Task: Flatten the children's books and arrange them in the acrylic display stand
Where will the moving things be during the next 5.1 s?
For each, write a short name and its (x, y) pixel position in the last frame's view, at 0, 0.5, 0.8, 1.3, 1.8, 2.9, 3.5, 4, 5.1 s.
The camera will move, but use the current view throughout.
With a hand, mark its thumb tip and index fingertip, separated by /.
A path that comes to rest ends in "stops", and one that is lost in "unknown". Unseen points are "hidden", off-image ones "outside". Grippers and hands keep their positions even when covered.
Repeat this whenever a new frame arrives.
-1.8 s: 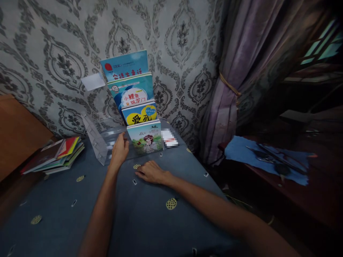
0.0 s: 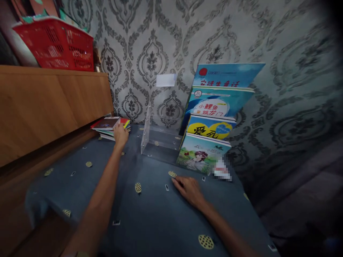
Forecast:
dark brown book with blue illustration and white barcode strip: (107, 124) (107, 123) (107, 123) (108, 124) (109, 125) (109, 129) (109, 135) (109, 139) (113, 166)
left hand: (125, 129)/(125, 125) (108, 131)/(111, 126) (107, 129)/(111, 127) (108, 130)/(110, 125) (109, 133)/(112, 125) (109, 141)/(112, 131) (109, 147)/(110, 137) (109, 150)/(110, 140) (107, 184)/(115, 172)

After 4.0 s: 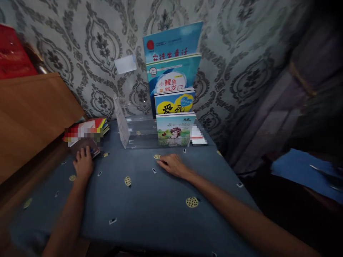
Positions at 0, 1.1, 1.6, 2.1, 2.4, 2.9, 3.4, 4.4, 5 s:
dark brown book with blue illustration and white barcode strip: (84, 147) (98, 172) (105, 176) (107, 178) (113, 182) (138, 186) (168, 187) (178, 182) (178, 181)
left hand: (88, 157)/(87, 147) (97, 191)/(103, 176) (94, 160)/(95, 160) (96, 163)/(98, 161) (105, 166)/(106, 161) (130, 167)/(132, 160) (156, 164)/(160, 158) (154, 156)/(160, 157) (159, 161)/(164, 160)
right hand: (157, 161)/(163, 168) (157, 162)/(163, 168) (156, 162)/(161, 167) (157, 162)/(161, 166) (163, 161)/(163, 162) (168, 163)/(164, 160) (172, 156)/(167, 155) (171, 158)/(167, 157) (166, 166)/(159, 157)

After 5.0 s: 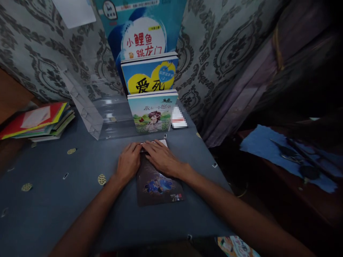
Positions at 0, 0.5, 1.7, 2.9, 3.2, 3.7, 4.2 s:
left hand: (138, 150)/(144, 148) (138, 151)/(145, 145) (139, 151)/(146, 144) (152, 145)/(155, 145) (152, 145)/(158, 141) (155, 144)/(159, 144) (156, 144)/(163, 140)
right hand: (146, 155)/(138, 146) (147, 155)/(140, 145) (153, 153)/(147, 147) (160, 150)/(154, 145) (165, 147)/(159, 143) (167, 146)/(160, 142) (168, 146)/(161, 142)

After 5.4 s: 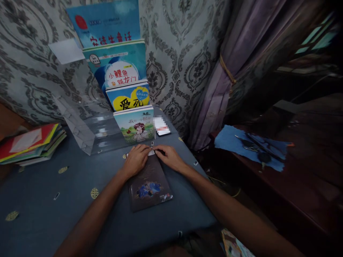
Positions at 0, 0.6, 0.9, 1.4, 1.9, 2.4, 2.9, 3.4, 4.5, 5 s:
left hand: (147, 154)/(153, 150) (148, 156)/(155, 152) (148, 158)/(156, 154) (148, 159)/(156, 155) (151, 163)/(156, 159) (151, 166)/(156, 163) (150, 168)/(156, 164) (152, 169)/(158, 166) (156, 174)/(160, 172) (156, 179)/(162, 175)
right hand: (156, 151)/(149, 150) (157, 153)/(151, 152) (157, 152)/(151, 151) (159, 156)/(152, 155) (159, 158)/(153, 157) (160, 159)/(153, 157) (160, 161)/(154, 158) (161, 162)/(155, 160) (162, 167)/(156, 163) (163, 168)/(157, 165)

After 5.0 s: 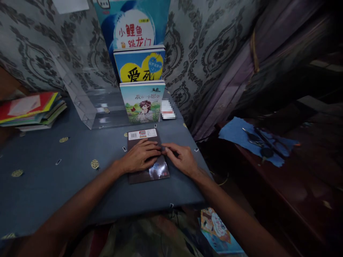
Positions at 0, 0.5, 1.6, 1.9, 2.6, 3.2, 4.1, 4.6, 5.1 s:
dark brown book with blue illustration and white barcode strip: (146, 155) (147, 155) (144, 142) stops
left hand: (156, 158)/(162, 156) (157, 159)/(163, 155) (156, 164)/(163, 151) (157, 166)/(163, 151) (157, 163)/(161, 152) (157, 163)/(160, 154) (158, 163)/(160, 158) (157, 165)/(159, 162) (154, 166)/(159, 163)

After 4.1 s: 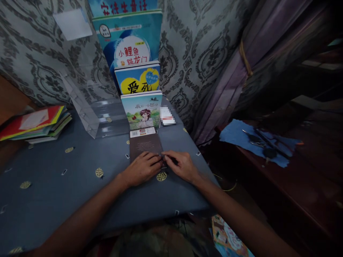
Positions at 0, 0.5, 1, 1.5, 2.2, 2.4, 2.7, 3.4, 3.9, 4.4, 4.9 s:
left hand: (161, 169)/(162, 164) (159, 171)/(161, 168) (157, 173)/(162, 169) (152, 172)/(156, 168) (143, 173)/(149, 170) (144, 174)/(149, 170) (143, 173)/(142, 172) (137, 169)/(133, 175) (136, 167)/(134, 170) (135, 164)/(137, 164) (136, 163)/(138, 160)
right hand: (165, 156)/(160, 155) (165, 157)/(159, 156) (165, 160)/(158, 158) (164, 160)/(157, 159) (162, 164)/(156, 163) (160, 164)/(155, 164) (149, 174)/(146, 175) (141, 172)/(141, 174) (136, 163)/(133, 165) (135, 157)/(128, 158) (133, 152)/(127, 151)

